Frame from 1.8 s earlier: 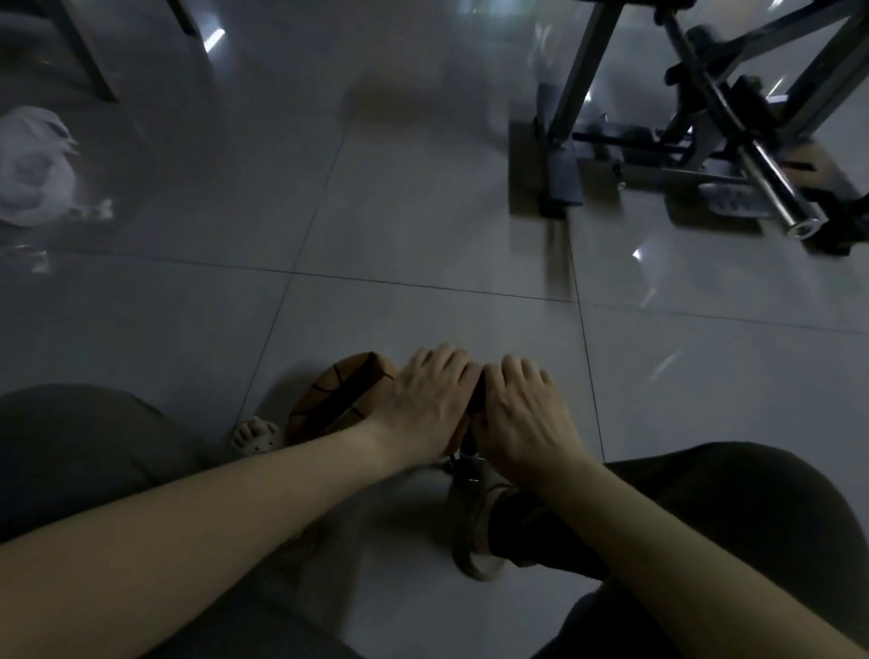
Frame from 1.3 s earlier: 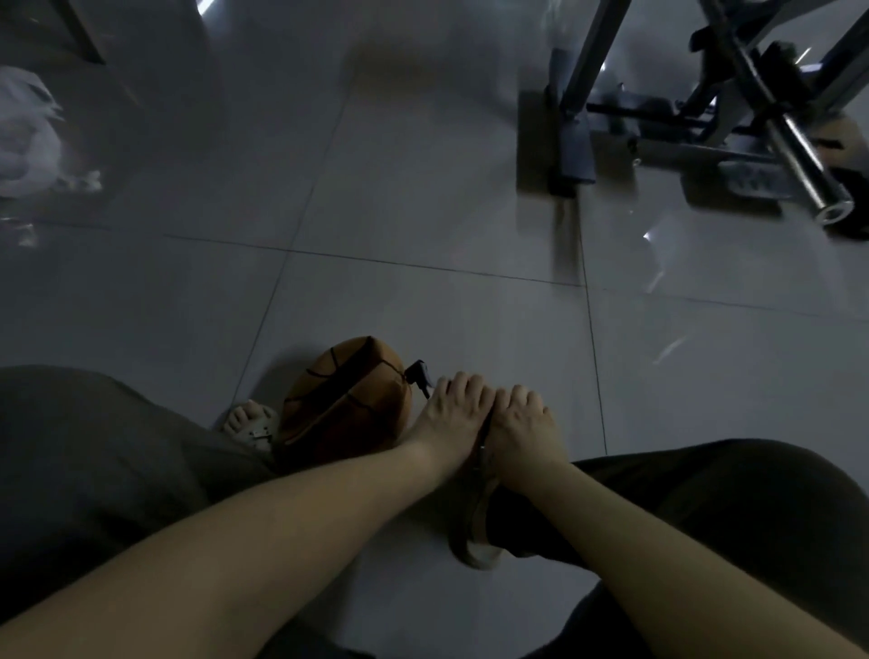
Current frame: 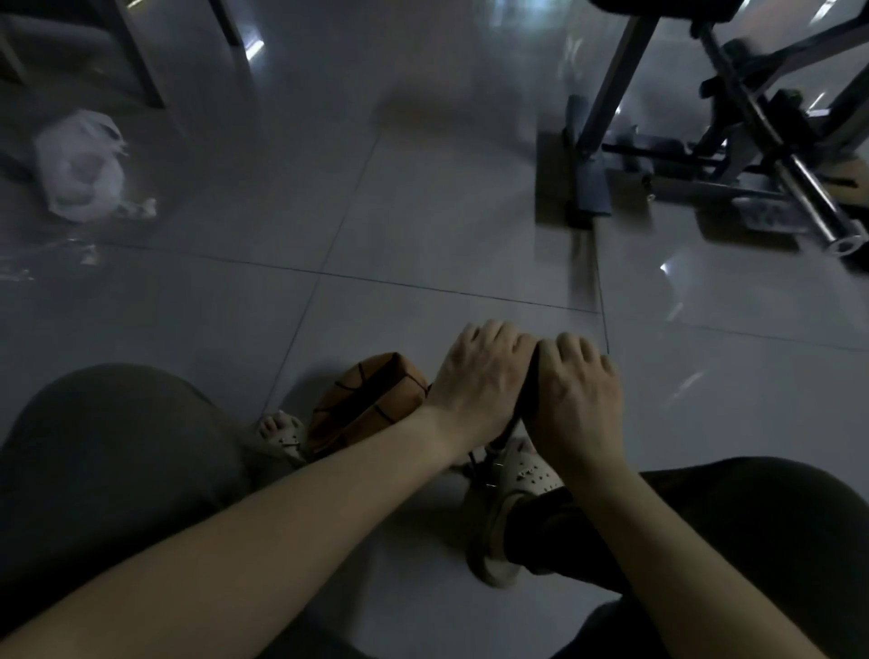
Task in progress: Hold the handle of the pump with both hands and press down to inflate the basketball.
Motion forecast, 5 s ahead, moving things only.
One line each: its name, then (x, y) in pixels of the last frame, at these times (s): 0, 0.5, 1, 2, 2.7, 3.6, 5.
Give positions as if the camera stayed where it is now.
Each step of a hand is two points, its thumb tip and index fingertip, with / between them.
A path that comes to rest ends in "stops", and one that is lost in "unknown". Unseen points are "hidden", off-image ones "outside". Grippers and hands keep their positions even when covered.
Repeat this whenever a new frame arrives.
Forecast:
black hand air pump: (521, 405) (492, 470) (522, 412) (508, 424) (516, 416) (522, 409) (497, 463)
left hand: (518, 370)/(522, 363) (485, 454)/(488, 436) (518, 374)/(520, 370) (503, 390)/(510, 383) (512, 384)/(519, 375) (520, 370)/(527, 363) (488, 452)/(495, 414)
right hand: (528, 392)/(539, 370) (497, 452)/(503, 440) (528, 399)/(536, 384) (519, 403)/(523, 395) (524, 407)/(530, 387) (528, 401)/(538, 374) (504, 445)/(508, 435)

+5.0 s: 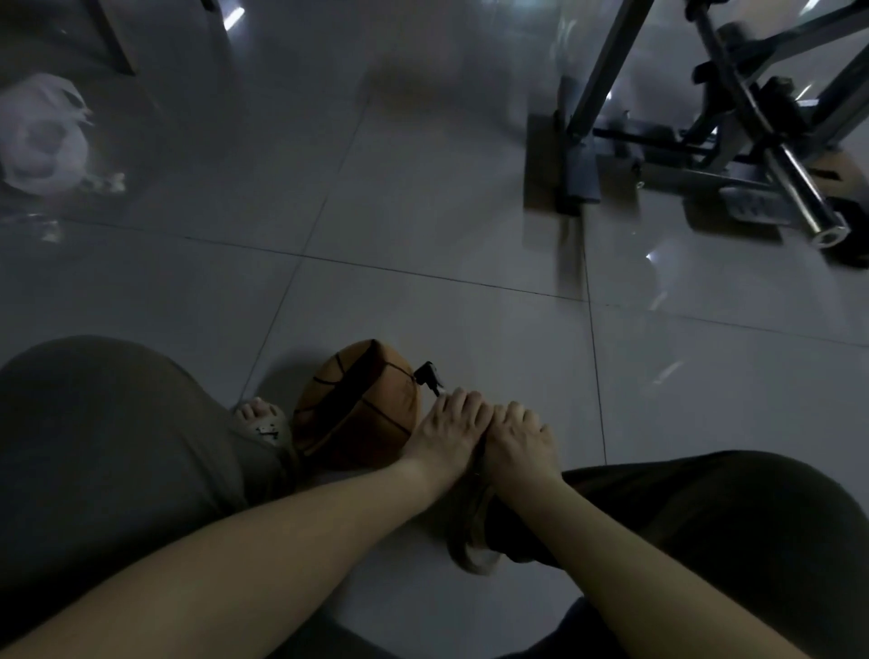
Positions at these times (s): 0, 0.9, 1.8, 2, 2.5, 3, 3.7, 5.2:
black hand air pump: (479, 454) (474, 454) (475, 457) (479, 445) (479, 443) (496, 406) (485, 451) (482, 431)
left hand: (471, 443)/(478, 404) (467, 424)/(471, 406) (465, 437)/(470, 407) (463, 423)/(472, 385) (472, 418)/(476, 400) (493, 376)/(496, 366) (472, 433)/(477, 408) (469, 399)/(475, 388)
right hand: (487, 436)/(492, 425) (484, 436)/(492, 423) (482, 446)/(490, 430) (486, 446)/(488, 425) (487, 420)/(493, 409) (511, 396)/(514, 372) (490, 439)/(492, 426) (491, 399)/(498, 397)

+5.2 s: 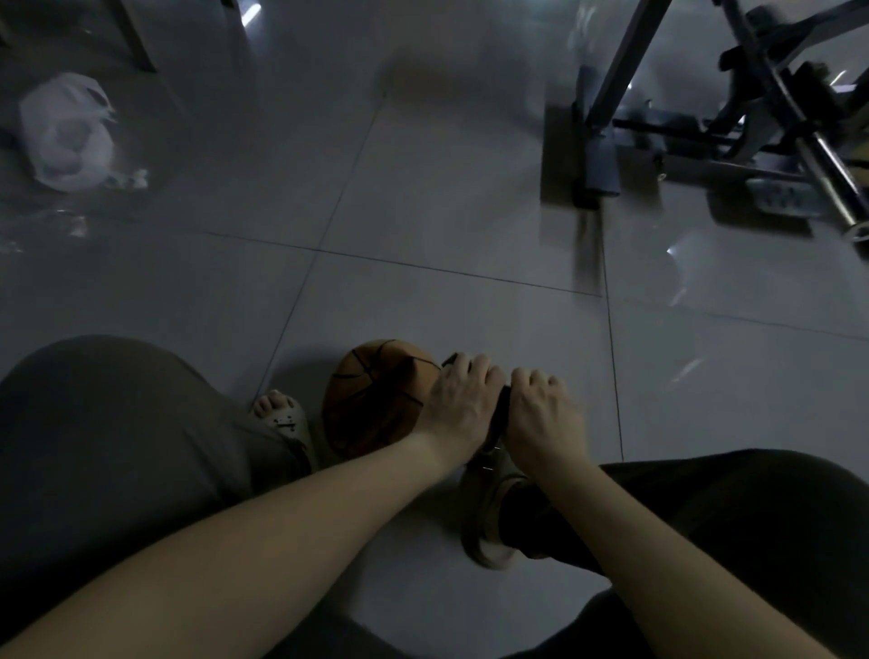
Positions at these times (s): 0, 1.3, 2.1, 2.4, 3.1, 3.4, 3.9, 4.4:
black hand air pump: (497, 427) (499, 434) (495, 436) (500, 414) (503, 439) (503, 414) (499, 441) (520, 403)
left hand: (485, 395)/(491, 383) (486, 415)/(495, 398) (481, 415)/(488, 393) (492, 377)/(504, 370) (493, 417)/(496, 402) (498, 374)/(506, 363) (492, 404)/(496, 395) (522, 355)/(526, 352)
right hand: (507, 395)/(514, 392) (505, 429)/(510, 415) (505, 418)/(509, 411) (524, 397)/(528, 388) (514, 437)/(518, 418) (525, 392)/(529, 380) (509, 420)/(510, 412) (536, 386)/(542, 367)

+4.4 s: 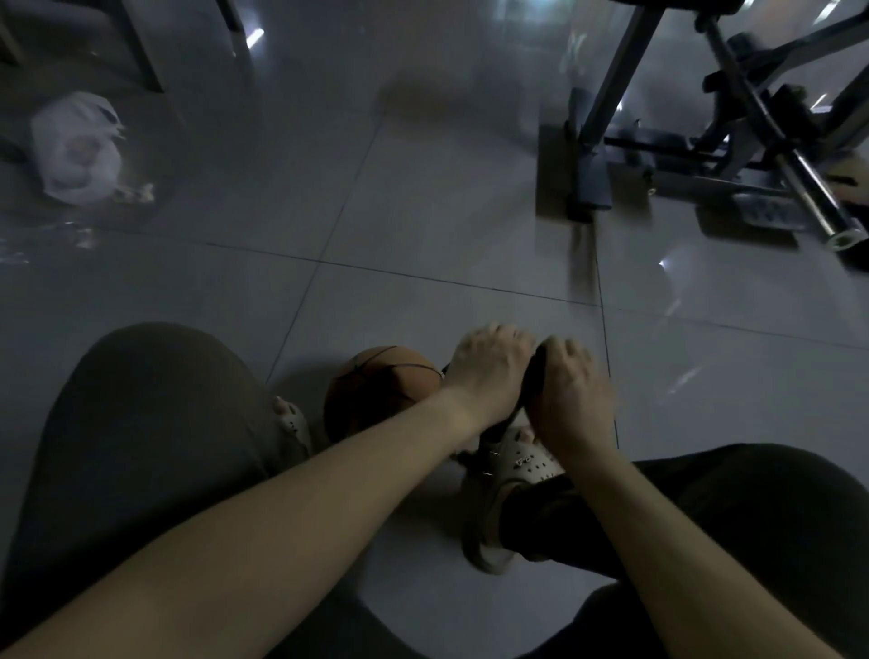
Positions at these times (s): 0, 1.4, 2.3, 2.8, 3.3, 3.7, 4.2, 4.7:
black hand air pump: (519, 401) (487, 443) (498, 445) (487, 469) (537, 396) (494, 458) (508, 412) (538, 397)
left hand: (520, 354)/(523, 351) (479, 425)/(486, 386) (507, 400)/(509, 383) (480, 437)/(487, 417) (531, 370)/(532, 362) (490, 439)/(497, 423) (504, 383)/(516, 383) (539, 353)/(561, 348)
right hand: (534, 384)/(540, 365) (492, 425)/(506, 396) (516, 408)/(527, 400) (499, 451)/(506, 433) (548, 378)/(553, 373) (510, 435)/(510, 434) (536, 410)/(539, 396) (568, 363)/(583, 366)

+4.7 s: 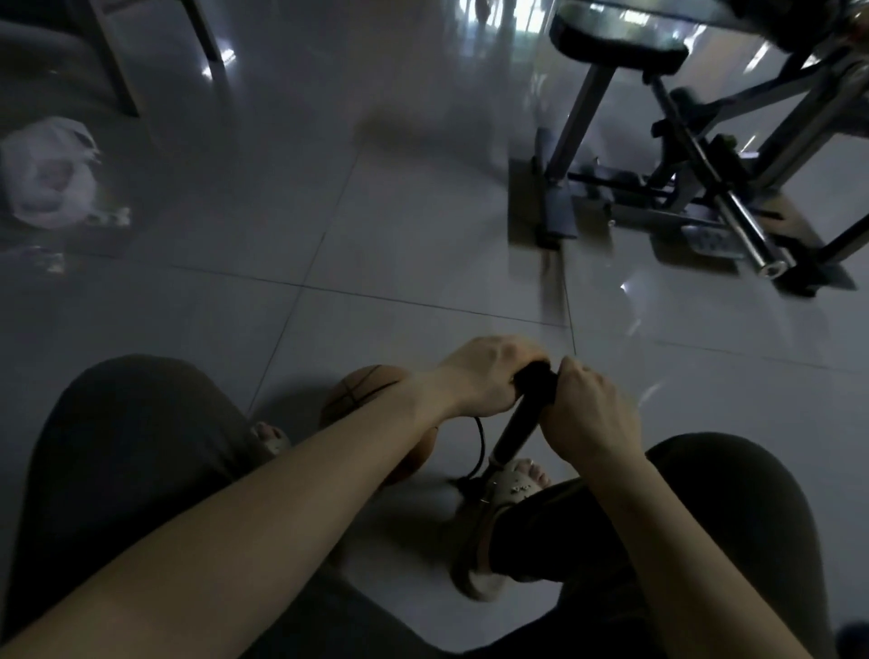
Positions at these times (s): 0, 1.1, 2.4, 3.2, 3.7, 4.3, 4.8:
black hand air pump: (523, 414) (554, 406) (507, 443) (488, 439) (489, 431) (507, 401) (484, 441)
orange basketball: (376, 419) (376, 419) (398, 416) (390, 414) stops
left hand: (523, 375)/(542, 370) (566, 364)/(561, 361) (407, 439)/(383, 367) (410, 428)/(379, 364) (413, 426)/(383, 366) stops
right hand: (548, 383)/(562, 386) (596, 395)/(591, 382) (531, 452)/(530, 441) (497, 443)/(497, 386) (481, 438)/(488, 379) (524, 360)/(524, 315) (486, 439)/(484, 385)

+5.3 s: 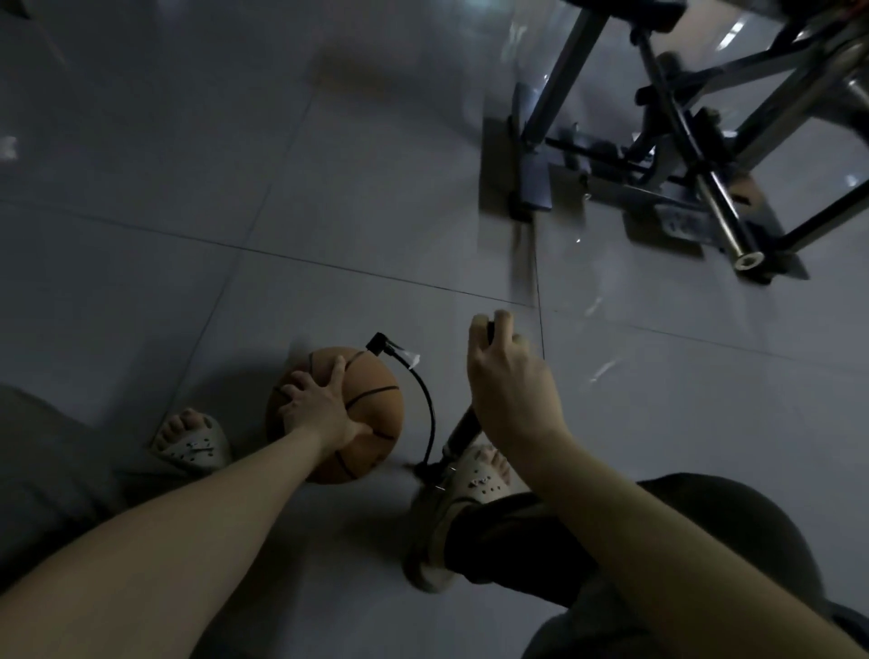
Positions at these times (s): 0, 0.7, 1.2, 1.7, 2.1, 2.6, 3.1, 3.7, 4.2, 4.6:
black hand air pump: (472, 419) (447, 443) (447, 447) (453, 447) (466, 435) (428, 454) (473, 408) (459, 448) (468, 456) (456, 453)
right hand: (491, 368)/(488, 329) (450, 445)/(440, 392) (445, 453)/(451, 383) (451, 423)/(437, 357) (450, 443)/(449, 403) (371, 483)/(372, 455) (467, 375)/(455, 379) (450, 446)/(446, 433) stops

